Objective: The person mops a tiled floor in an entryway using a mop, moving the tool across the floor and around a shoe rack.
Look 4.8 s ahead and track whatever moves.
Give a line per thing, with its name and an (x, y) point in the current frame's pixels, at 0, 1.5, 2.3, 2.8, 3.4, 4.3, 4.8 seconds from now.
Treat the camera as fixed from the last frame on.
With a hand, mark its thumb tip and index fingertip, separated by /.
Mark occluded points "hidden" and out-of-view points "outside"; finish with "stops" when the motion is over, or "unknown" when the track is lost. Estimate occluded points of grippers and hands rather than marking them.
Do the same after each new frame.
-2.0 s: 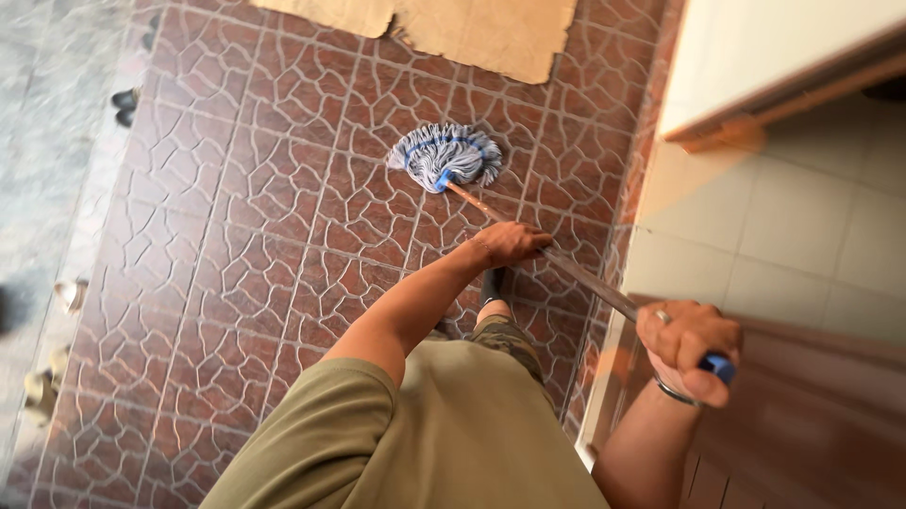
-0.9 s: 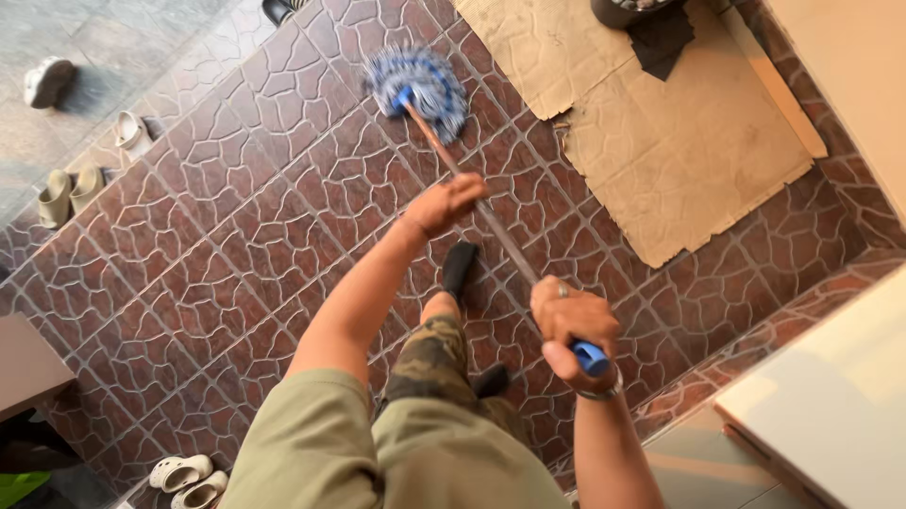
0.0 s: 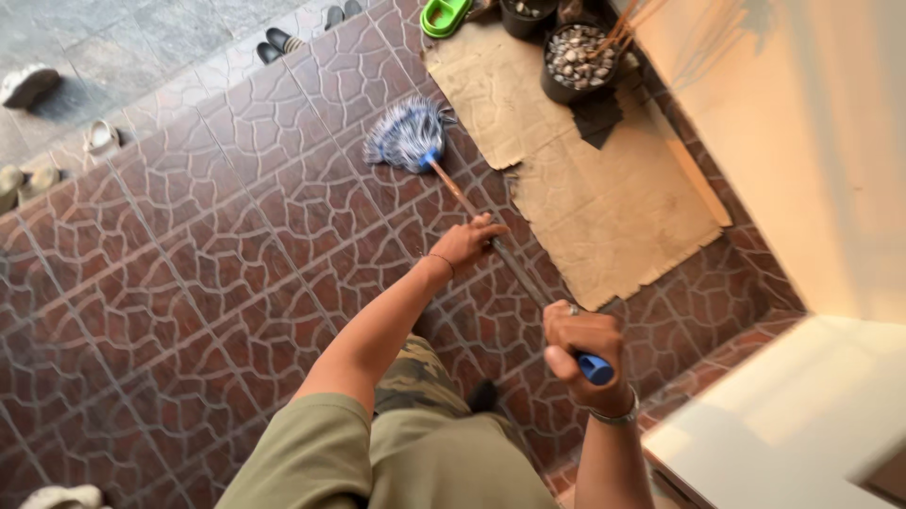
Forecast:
blue and white string mop: (467, 205) (467, 159) outside outside outside outside outside
left hand: (491, 247)/(506, 227) (519, 208)/(520, 201) (422, 41)/(413, 23) outside outside (26, 157)/(14, 158) outside
right hand: (553, 345)/(573, 354) (646, 250)/(651, 263) outside outside outside outside outside

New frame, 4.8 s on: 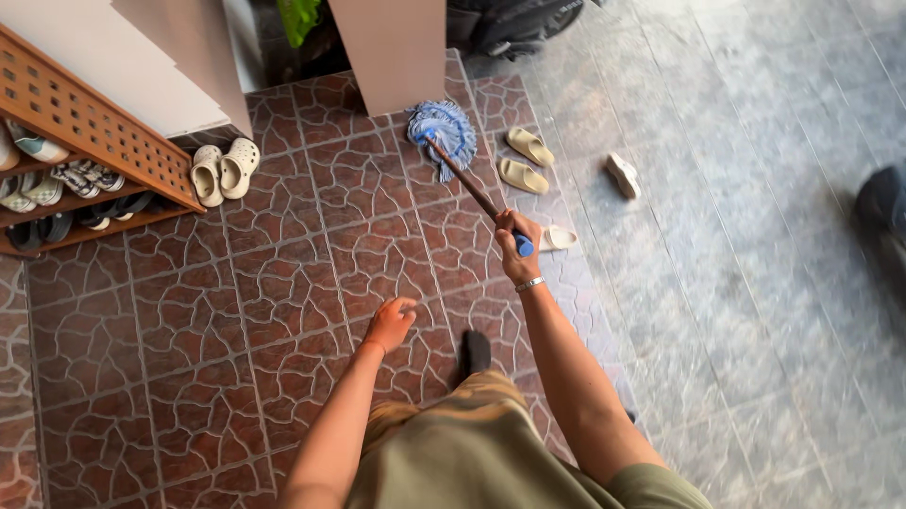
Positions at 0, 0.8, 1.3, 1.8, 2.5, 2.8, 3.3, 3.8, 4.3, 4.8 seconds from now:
blue and white string mop: (466, 178) (276, 203) (216, 189) (251, 78) (206, 75) (108, 115) outside outside (51, 285) (228, 262)
left hand: (414, 313)/(414, 302) (283, 305)/(289, 297) (268, 272)/(276, 270) (239, 217)/(247, 213) (180, 176)/(192, 176) (147, 204)/(161, 205) outside outside (87, 327)/(98, 323) (201, 271)/(231, 283)
right hand: (500, 230)/(512, 237) (262, 253)/(279, 274) (218, 235)/(235, 253) (287, 71)/(309, 115) (161, 163)/(163, 171) (55, 191)/(52, 204) outside outside outside (72, 285)/(66, 295)

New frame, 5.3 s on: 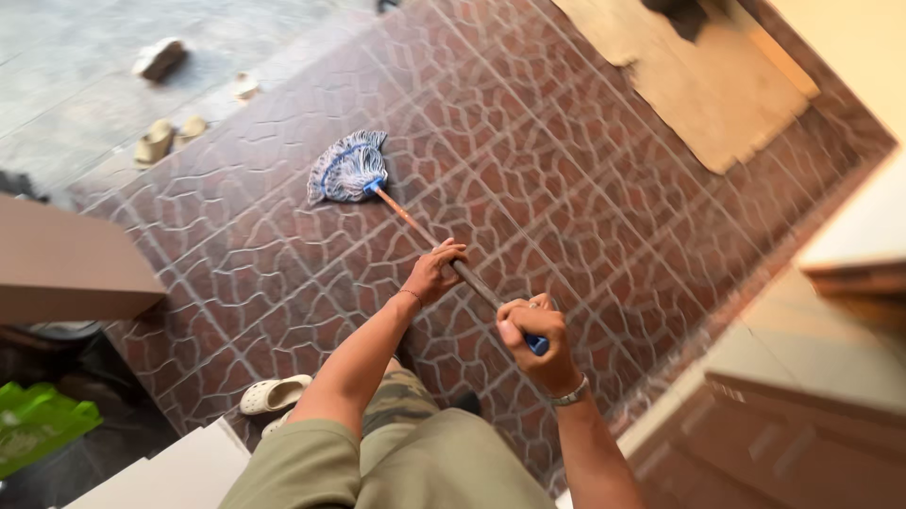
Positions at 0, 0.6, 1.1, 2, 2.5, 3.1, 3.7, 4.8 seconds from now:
blue and white string mop: (422, 232) (689, 405) (775, 344) outside outside outside (871, 75) outside
left hand: (463, 279)/(465, 261) (654, 438)/(672, 428) (712, 404)/(724, 398) (761, 218)/(775, 214) (823, 157)/(826, 152) (805, 169)/(814, 161) (815, 160)/(831, 148) (594, 18)/outside
right hand: (503, 323)/(517, 341) outside outside outside outside outside outside outside

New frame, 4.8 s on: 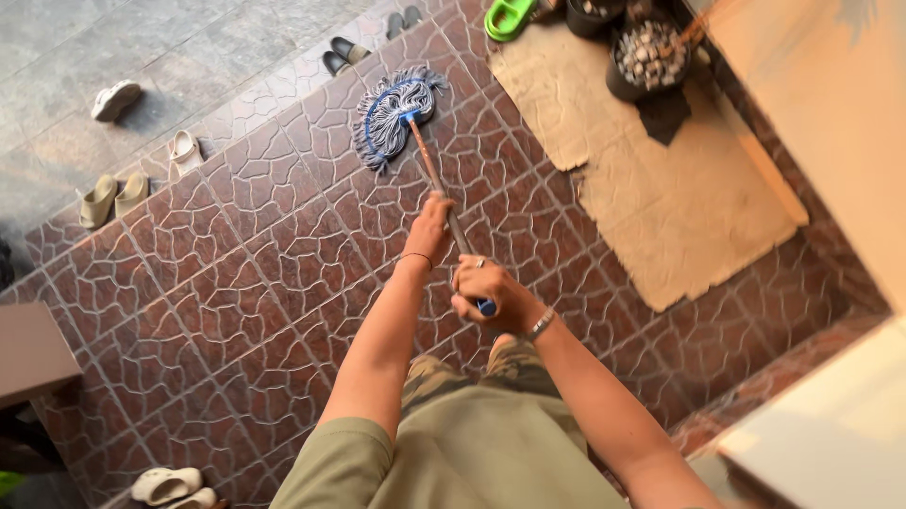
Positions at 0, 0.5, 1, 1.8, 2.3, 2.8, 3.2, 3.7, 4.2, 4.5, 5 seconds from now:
blue and white string mop: (433, 178) (431, 121) (427, 329) outside (202, 503) (46, 485) outside outside outside outside outside
left hand: (448, 231)/(448, 204) (442, 314)/(433, 299) (452, 373)/(436, 352) (444, 447)/(435, 438) (291, 450)/(266, 441) (339, 485)/(320, 489) (354, 508)/(339, 507) outside outside outside outside
right hand: (459, 297)/(473, 301) (460, 234)/(473, 232) (446, 450)/(472, 442) outside outside (173, 463)/(163, 460) outside outside outside outside outside

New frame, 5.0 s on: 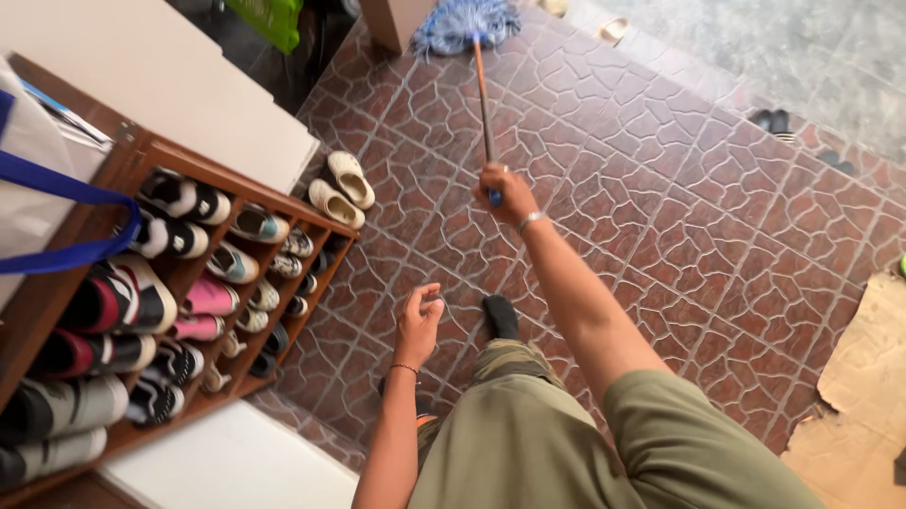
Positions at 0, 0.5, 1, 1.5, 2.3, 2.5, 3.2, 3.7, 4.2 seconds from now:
blue and white string mop: (481, 92) (393, 292) (422, 272) (516, 122) (405, 274) (390, 304) (565, 165) (573, 176) (445, 292)
left hand: (438, 302)/(436, 287) (365, 334)/(369, 321) (374, 339)/(381, 326) (362, 294)/(365, 282) (357, 314)/(368, 304) (372, 324)/(384, 314) (393, 265)/(402, 255) (397, 264)/(407, 256) (408, 311)/(422, 305)
right hand: (475, 193)/(488, 193) (361, 382)/(384, 402) (390, 339)/(400, 354) (474, 194)/(483, 206) (357, 341)/(365, 358) (345, 360)/(351, 379) (511, 205)/(512, 224) (501, 231)/(506, 251) (402, 343)/(401, 358)

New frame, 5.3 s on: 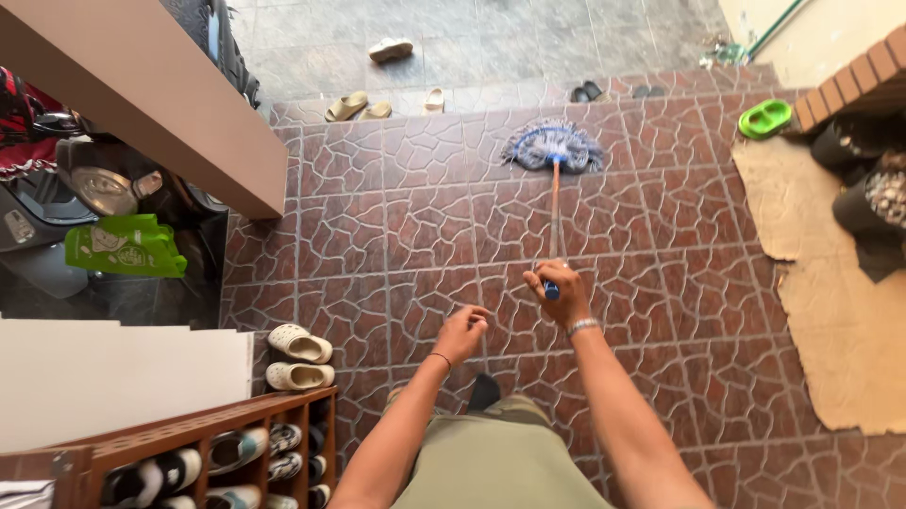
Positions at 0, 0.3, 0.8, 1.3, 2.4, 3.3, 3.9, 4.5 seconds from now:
blue and white string mop: (555, 205) (567, 201) (533, 148) (419, 84) outside outside outside (767, 6)
left hand: (483, 323)/(485, 313) (555, 291)/(548, 252) (594, 199)/(590, 191) (478, 121)/(473, 119) (360, 40)/(355, 40) (503, 23)/(503, 28) (630, 60)/(640, 57) (709, 83)/(707, 83)
right hand: (526, 275)/(538, 280) (559, 266)/(576, 281) (695, 111)/(673, 147) (534, 26)/(526, 56) outside outside outside outside

